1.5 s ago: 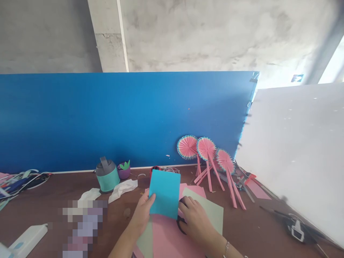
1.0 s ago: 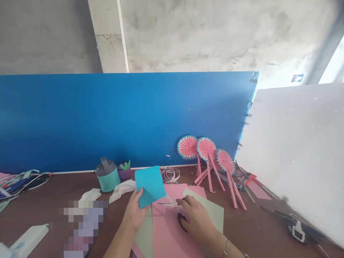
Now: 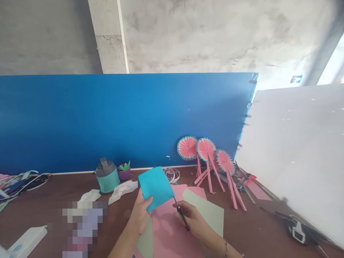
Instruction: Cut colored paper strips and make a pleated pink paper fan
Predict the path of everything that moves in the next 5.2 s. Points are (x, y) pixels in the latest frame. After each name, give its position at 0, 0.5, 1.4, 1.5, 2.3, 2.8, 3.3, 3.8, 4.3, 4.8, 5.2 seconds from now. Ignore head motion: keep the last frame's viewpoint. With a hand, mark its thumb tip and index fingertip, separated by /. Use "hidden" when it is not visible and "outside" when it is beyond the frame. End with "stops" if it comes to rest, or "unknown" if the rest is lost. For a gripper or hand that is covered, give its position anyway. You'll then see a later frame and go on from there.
left hand: (154, 193)/(149, 181) (157, 195)/(156, 194) (155, 191)/(156, 187) (155, 191)/(156, 187) stops

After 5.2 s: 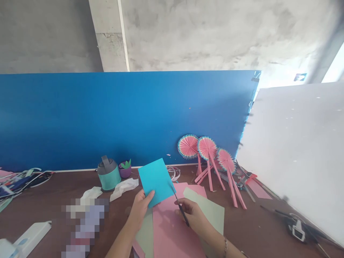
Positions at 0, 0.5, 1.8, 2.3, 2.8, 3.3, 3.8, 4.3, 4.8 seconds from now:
blue paper sheet: (157, 183) (157, 183) (161, 186) (161, 186) (165, 188) (167, 191) (169, 193) (171, 195) (173, 199)
black-handled scissors: (179, 204) (179, 204) (180, 203) (181, 203) (182, 202) (183, 200) (184, 199) stops
left hand: (157, 189)/(158, 187) (156, 189)/(158, 186) (161, 193)/(162, 190) (161, 193)/(163, 191) (163, 195)/(166, 191) (164, 197)/(168, 192) (166, 199)/(171, 194) (169, 202)/(173, 196) (170, 206)/(176, 199)
right hand: (175, 211)/(175, 206) (175, 211)/(175, 207) (176, 210)/(175, 204) (176, 209)/(175, 204) (176, 205)/(176, 204) (181, 207)/(176, 201) (180, 203)/(177, 200) (180, 200)/(177, 198) (181, 199)/(179, 197)

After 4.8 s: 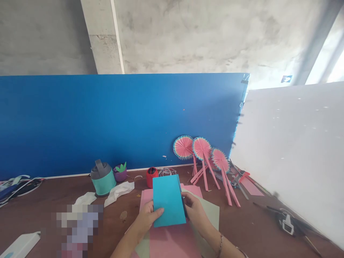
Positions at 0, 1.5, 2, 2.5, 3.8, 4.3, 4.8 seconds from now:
blue paper sheet: (169, 201) (151, 186) (150, 185) (151, 186) (154, 187) stops
black-handled scissors: (183, 199) (175, 208) stops
left hand: (165, 208)/(171, 200) (153, 192)/(154, 190) (152, 192)/(154, 191) (153, 192)/(154, 191) (154, 193)/(155, 192) (154, 194)/(156, 190) (156, 195)/(158, 192)
right hand: (177, 200)/(175, 198) (170, 214)/(172, 212) (169, 214)/(171, 212) (169, 215)/(171, 212) (171, 216)/(172, 211) stops

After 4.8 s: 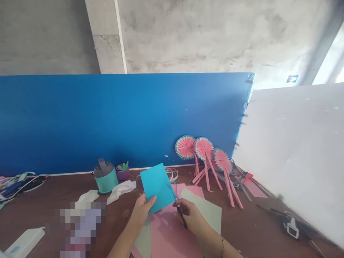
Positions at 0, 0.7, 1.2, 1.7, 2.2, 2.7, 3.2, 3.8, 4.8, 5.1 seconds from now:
blue paper sheet: (157, 188) (161, 190) (163, 192) (163, 193) (164, 194) (166, 196) (167, 198) (169, 203) stops
black-handled scissors: (178, 207) (179, 206) (180, 205) (180, 204) (180, 203) (181, 203) (182, 202) stops
left hand: (158, 194)/(160, 192) (160, 197)/(163, 193) (162, 199)/(166, 195) (163, 200)/(168, 196) (164, 200)/(169, 197) (166, 203)/(171, 199) (166, 206)/(170, 200) (169, 211)/(175, 203) stops

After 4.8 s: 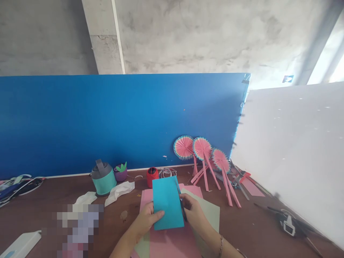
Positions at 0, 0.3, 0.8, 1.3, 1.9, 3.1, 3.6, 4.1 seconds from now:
blue paper sheet: (168, 203) (168, 203) (165, 199) (150, 187) (152, 188) (152, 188) (151, 188) (154, 190)
black-handled scissors: (181, 200) (181, 200) (181, 200) (174, 209) stops
left hand: (166, 211)/(173, 203) (167, 211)/(174, 204) (165, 206)/(169, 201) (154, 194)/(155, 195) (156, 194)/(157, 195) (156, 194)/(156, 197) (156, 194)/(157, 196) (158, 197)/(159, 196)
right hand: (177, 205)/(174, 202) (177, 205)/(174, 200) (176, 203)/(176, 202) (170, 215)/(172, 214) stops

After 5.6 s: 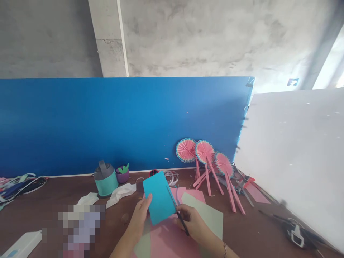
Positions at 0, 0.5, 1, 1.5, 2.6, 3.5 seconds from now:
blue paper sheet: (159, 197) (161, 204) (161, 204) (162, 205) (164, 209) (164, 209)
left hand: (151, 196)/(153, 198) (158, 198)/(162, 199) (159, 200)/(162, 198) (159, 199)/(162, 197) (162, 203)/(167, 202) (163, 204)/(167, 200)

